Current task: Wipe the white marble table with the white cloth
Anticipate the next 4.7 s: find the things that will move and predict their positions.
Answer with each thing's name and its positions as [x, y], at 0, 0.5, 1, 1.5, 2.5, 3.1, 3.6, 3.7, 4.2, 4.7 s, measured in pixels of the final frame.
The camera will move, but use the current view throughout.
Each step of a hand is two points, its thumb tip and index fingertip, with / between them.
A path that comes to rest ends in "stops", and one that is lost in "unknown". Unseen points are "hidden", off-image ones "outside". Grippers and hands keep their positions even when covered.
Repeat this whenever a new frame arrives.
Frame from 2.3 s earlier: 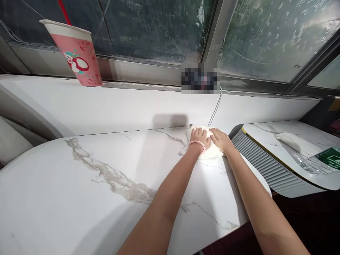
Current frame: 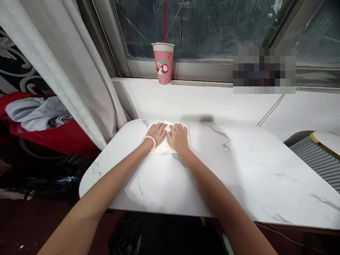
white cloth: [167, 138] [150, 188] [144, 154] [150, 130] [127, 158] [122, 182] [149, 142] [154, 137] [164, 132] [170, 156]
left hand: [164, 130]/[166, 126] [146, 172]/[152, 160] [141, 143]/[146, 138] [148, 121]/[152, 119] [125, 146]/[130, 140] [120, 167]/[127, 157] [146, 132]/[149, 128] [151, 128]/[153, 124] [161, 123]/[163, 120] [168, 145]/[169, 138]
right hand: [170, 132]/[170, 127] [149, 185]/[150, 167] [141, 149]/[142, 141] [148, 124]/[150, 120] [123, 154]/[128, 143] [116, 181]/[122, 162] [148, 137]/[147, 131] [153, 133]/[152, 126] [164, 127]/[162, 122] [172, 151]/[170, 142]

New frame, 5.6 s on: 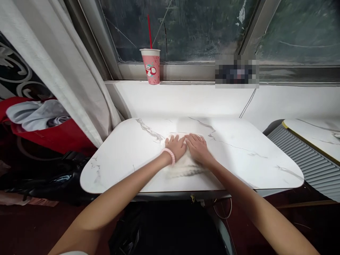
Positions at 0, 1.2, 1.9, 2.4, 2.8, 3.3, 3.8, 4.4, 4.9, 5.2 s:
white cloth: [186, 156] [186, 131] [212, 176] [205, 142] [204, 131] [205, 131] [221, 157] [235, 168] [216, 134] [214, 127]
left hand: [184, 144]/[184, 138] [185, 123]/[183, 119] [214, 160]/[207, 148] [207, 133]/[203, 126] [206, 121]/[204, 117] [206, 121]/[204, 118] [222, 145]/[215, 136] [237, 155]/[228, 144] [218, 124]/[214, 121] [217, 118]/[214, 115]
right hand: [188, 142]/[184, 138] [190, 123]/[186, 120] [218, 159]/[208, 151] [210, 131]/[204, 128] [208, 120]/[204, 118] [208, 121]/[204, 118] [223, 143]/[215, 137] [236, 149]/[228, 144] [218, 121]/[213, 120] [218, 117]/[214, 115]

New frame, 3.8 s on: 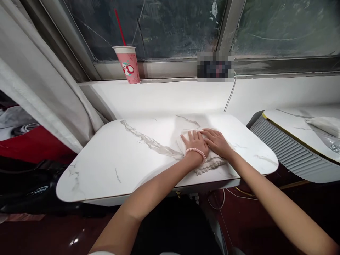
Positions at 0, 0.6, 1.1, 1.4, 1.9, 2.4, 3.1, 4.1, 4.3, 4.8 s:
white cloth: [205, 152] [217, 161] [201, 129] [199, 123] [208, 132] [242, 162] [220, 130] [230, 133] [240, 142] [239, 157]
left hand: [205, 140]/[199, 132] [218, 149]/[211, 138] [202, 119]/[199, 117] [201, 113]/[199, 112] [209, 123]/[204, 117] [242, 153]/[234, 141] [221, 121]/[217, 118] [233, 123]/[227, 119] [240, 132]/[233, 126] [238, 146]/[231, 137]
right hand: [205, 138]/[199, 133] [217, 143]/[210, 139] [202, 117]/[198, 117] [203, 112]/[199, 111] [211, 122]/[206, 119] [241, 150]/[234, 142] [223, 120]/[218, 118] [234, 123]/[229, 120] [242, 132]/[235, 128] [241, 145]/[234, 139]

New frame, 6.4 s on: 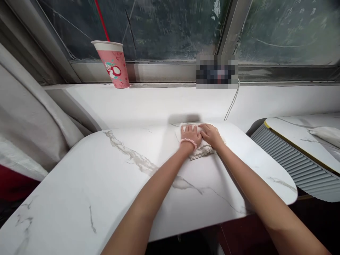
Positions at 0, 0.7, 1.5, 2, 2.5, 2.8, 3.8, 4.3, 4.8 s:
white cloth: [198, 141] [194, 190] [174, 141] [174, 134] [172, 151] [165, 189] [150, 143] [149, 134] [145, 146]
left hand: [199, 132]/[196, 126] [193, 175]/[192, 160] [173, 130]/[174, 126] [172, 124]/[173, 121] [172, 141]/[172, 134] [164, 175]/[164, 162] [149, 135]/[151, 130] [148, 126]/[150, 123] [143, 138]/[145, 132]
right hand: [201, 131]/[197, 127] [198, 171]/[193, 161] [177, 130]/[174, 127] [177, 123]/[174, 122] [177, 140]/[175, 136] [168, 175]/[166, 164] [153, 133]/[151, 131] [152, 125]/[151, 124] [148, 136]/[146, 134]

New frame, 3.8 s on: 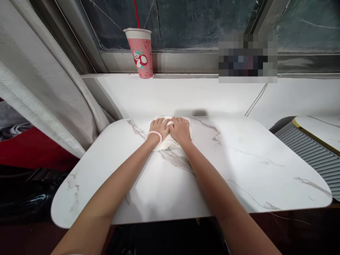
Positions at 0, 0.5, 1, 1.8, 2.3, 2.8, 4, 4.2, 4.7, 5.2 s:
white cloth: [169, 134] [167, 126] [164, 136] [134, 181] [142, 142] [139, 129] [105, 196] [117, 214] [143, 154] [154, 133]
left hand: [168, 126]/[170, 121] [166, 117]/[168, 114] [163, 128]/[164, 123] [134, 161]/[139, 150] [139, 131]/[144, 127] [137, 119]/[141, 117] [99, 182]/[106, 166] [108, 195]/[115, 176] [138, 142]/[140, 137] [151, 123]/[153, 120]
right hand: [173, 125]/[170, 122] [171, 117]/[169, 115] [168, 127]/[165, 125] [137, 167]/[133, 161] [141, 137]/[141, 132] [137, 123]/[138, 120] [99, 197]/[101, 181] [110, 214]/[110, 196] [141, 148]/[137, 144] [155, 127]/[151, 124]

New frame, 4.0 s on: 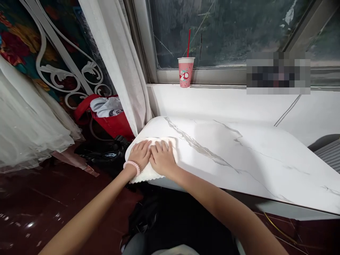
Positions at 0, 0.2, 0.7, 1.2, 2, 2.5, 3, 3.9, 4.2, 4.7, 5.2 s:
white cloth: [151, 159] [159, 170] [175, 140] [183, 128] [190, 135] [202, 168] [210, 151] [213, 126] [216, 133] [228, 166] [235, 164]
left hand: [149, 149]/[152, 142] [154, 157]/[157, 149] [173, 130]/[173, 128] [182, 119]/[183, 118] [189, 127]/[190, 124] [201, 154]/[198, 145] [209, 139]/[207, 133] [213, 119]/[213, 116] [215, 126]/[215, 122] [228, 156]/[223, 146] [233, 151]/[229, 143]
right hand: [151, 155]/[151, 148] [157, 165]/[156, 157] [175, 134]/[172, 131] [185, 122]/[183, 120] [193, 131]/[191, 126] [205, 160]/[202, 151] [214, 138]/[210, 135] [218, 120]/[214, 117] [220, 126]/[216, 123] [232, 157]/[226, 148] [236, 149]/[229, 144]

